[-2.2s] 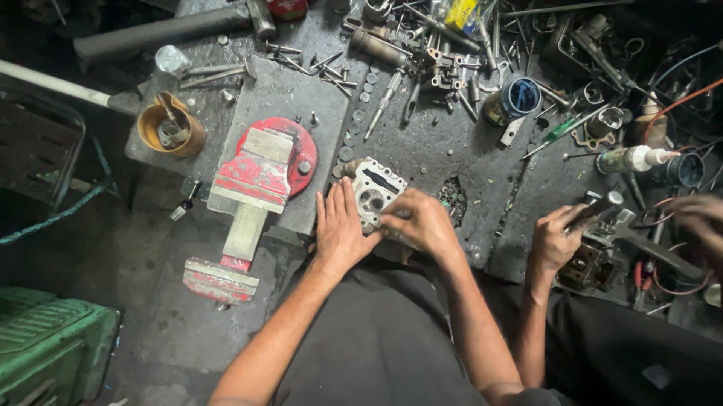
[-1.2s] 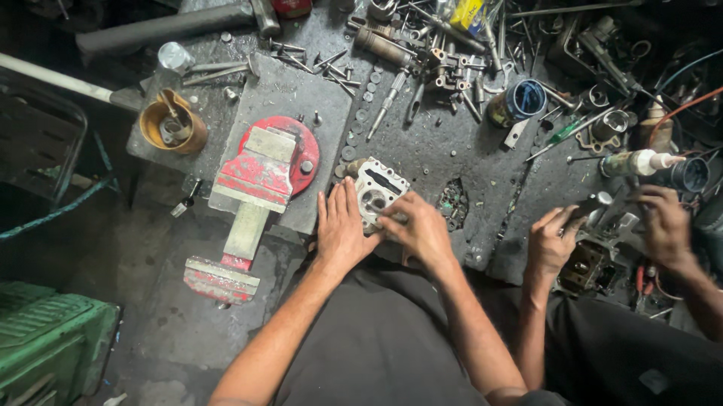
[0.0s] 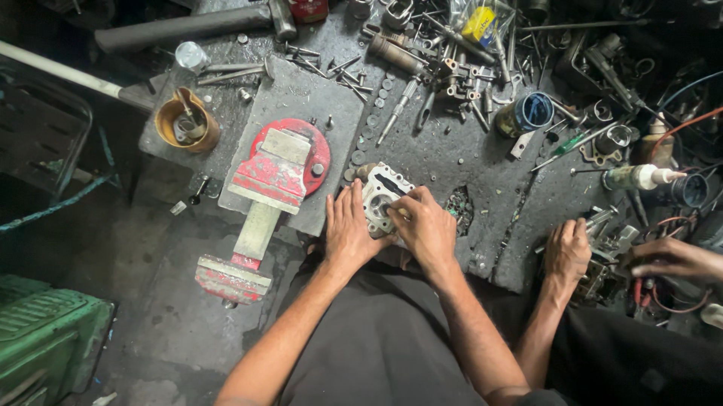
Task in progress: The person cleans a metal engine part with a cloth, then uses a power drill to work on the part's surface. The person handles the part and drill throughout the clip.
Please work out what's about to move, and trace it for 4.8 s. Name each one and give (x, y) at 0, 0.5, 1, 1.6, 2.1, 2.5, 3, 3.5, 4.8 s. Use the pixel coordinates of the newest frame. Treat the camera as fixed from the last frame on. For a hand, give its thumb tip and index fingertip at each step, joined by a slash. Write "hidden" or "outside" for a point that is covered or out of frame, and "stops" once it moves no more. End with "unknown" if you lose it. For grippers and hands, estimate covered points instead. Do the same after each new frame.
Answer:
right hand: (390, 213)/(395, 208) (388, 212)/(394, 207) (388, 220)/(389, 212) (388, 221)/(391, 216) (393, 222)/(401, 216) (399, 219)/(408, 214) (389, 226)/(393, 217) (398, 222)/(406, 218) (400, 211)/(406, 208)

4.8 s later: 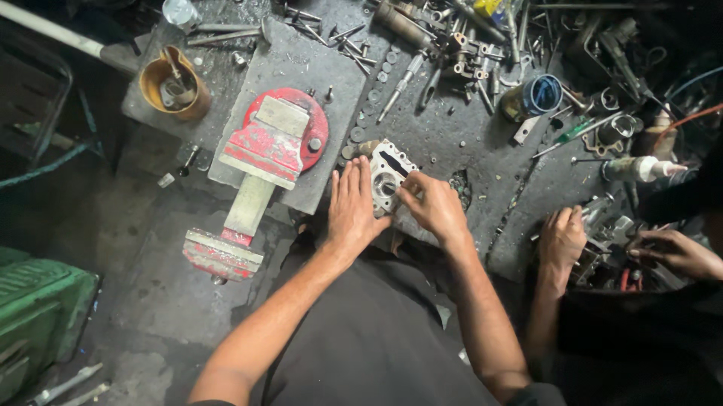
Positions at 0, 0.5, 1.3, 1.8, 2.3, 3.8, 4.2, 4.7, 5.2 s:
tan utility knife: hidden hidden hidden hidden hidden (409, 191) (414, 182) (418, 179) (422, 206)
right hand: (397, 193)/(403, 190) (398, 201)/(403, 196) (402, 195)/(402, 190) (396, 191)/(402, 188) (407, 196)/(405, 185) (410, 187)/(408, 183) (413, 186)/(414, 177) (418, 186)/(421, 178) (420, 206)/(423, 202)

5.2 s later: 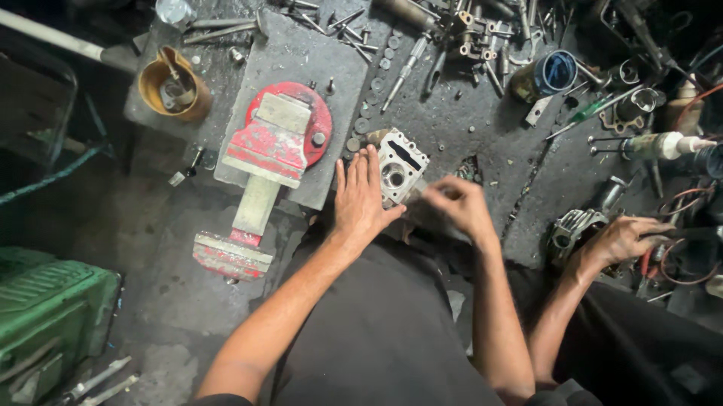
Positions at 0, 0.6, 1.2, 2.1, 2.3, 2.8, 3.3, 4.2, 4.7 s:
silver metal cylinder head: (396, 166) (394, 165) (394, 162) (393, 163) (396, 159) (400, 155) (401, 155) (399, 146) (422, 176)
tan utility knife: (429, 195) (422, 209) (428, 206) (453, 167) (438, 185) (469, 115) (386, 43) stops
left hand: (403, 210)/(367, 146) (403, 204)/(366, 150) (406, 208)/(365, 150) (405, 207)/(364, 150) (406, 205)/(366, 147) (410, 201)/(368, 144) (411, 198)/(368, 139) (411, 174)/(373, 121) (384, 152)/(441, 166)
right hand: (427, 195)/(430, 191) (404, 198)/(410, 193) (420, 189)/(428, 185) (439, 168)/(447, 160) (425, 184)/(430, 172) (461, 123)/(472, 96) (494, 118)/(494, 101) (453, 183)/(446, 174) (493, 175)/(461, 163)

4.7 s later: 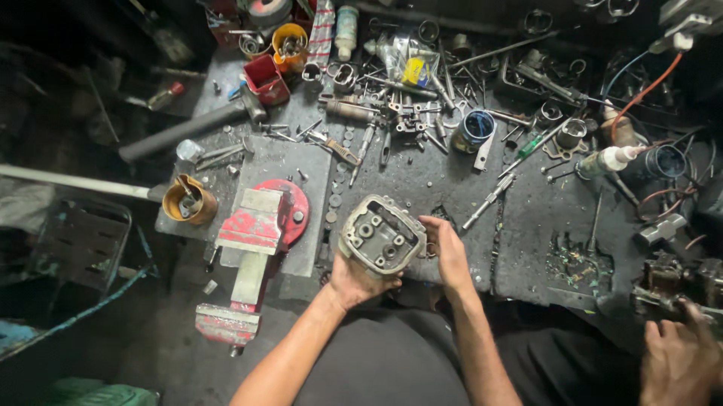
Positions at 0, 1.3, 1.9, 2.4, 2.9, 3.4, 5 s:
silver metal cylinder head: (382, 236) (368, 199) (367, 211) (364, 213) (367, 215) (363, 214) (348, 229)
dark gray corded power drill: (711, 196) (711, 196) (711, 196) (711, 196) (711, 196) (711, 196) outside
left hand: (348, 223)/(395, 224) (389, 233)/(373, 176) (360, 239)/(374, 213) (364, 227)/(355, 203) stops
right hand: (447, 224)/(423, 220) (386, 256)/(377, 252) (374, 267)/(369, 262) (348, 269)/(344, 262) (343, 274)/(340, 267) (390, 226)/(383, 219) (711, 254)/outside

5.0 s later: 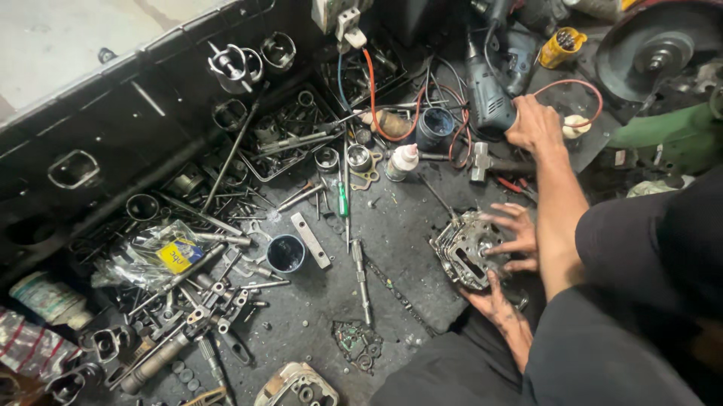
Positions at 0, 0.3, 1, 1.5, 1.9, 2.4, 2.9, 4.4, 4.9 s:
silver metal cylinder head: (297, 389) (297, 389) (288, 373) (305, 359) (316, 355) (312, 364) (312, 361) (312, 357) (323, 367)
dark gray corded power drill: (490, 97) (514, 69) (484, 291) (457, 369) (446, 380) (455, 363) (457, 354) (482, 311) (484, 313)
right hand: (514, 129)/(517, 101) (531, 104)/(534, 90) (522, 281)/(490, 257) outside/(467, 349) outside/(470, 364) outside/(468, 351) (524, 400)/(471, 341) (518, 280)/(496, 248) (506, 244)/(484, 226)

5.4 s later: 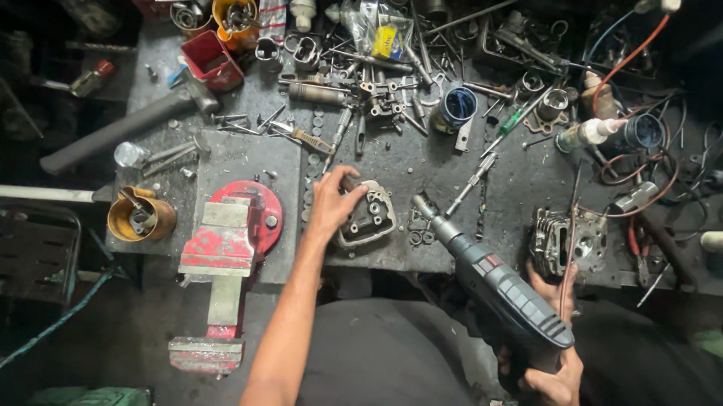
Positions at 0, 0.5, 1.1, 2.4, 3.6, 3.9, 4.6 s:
silver metal cylinder head: (365, 215) (363, 220) (374, 212) (378, 215) (364, 208) (318, 230) (330, 195)
dark gray corded power drill: (506, 293) (494, 302) (468, 321) (451, 327) (505, 284) (487, 283) (451, 291)
left hand: (365, 188)/(354, 176) (360, 241)/(338, 225) (384, 245)/(346, 196) (379, 257)/(359, 197) (396, 240)/(394, 196) (330, 225)/(316, 192) (333, 190)/(326, 157)
right hand: (539, 354)/(528, 299) (600, 274)/(599, 248) (516, 388)/(520, 327) (526, 340)/(534, 279) (603, 314)/(614, 249) (512, 352)/(506, 289) (492, 365)/(482, 298)

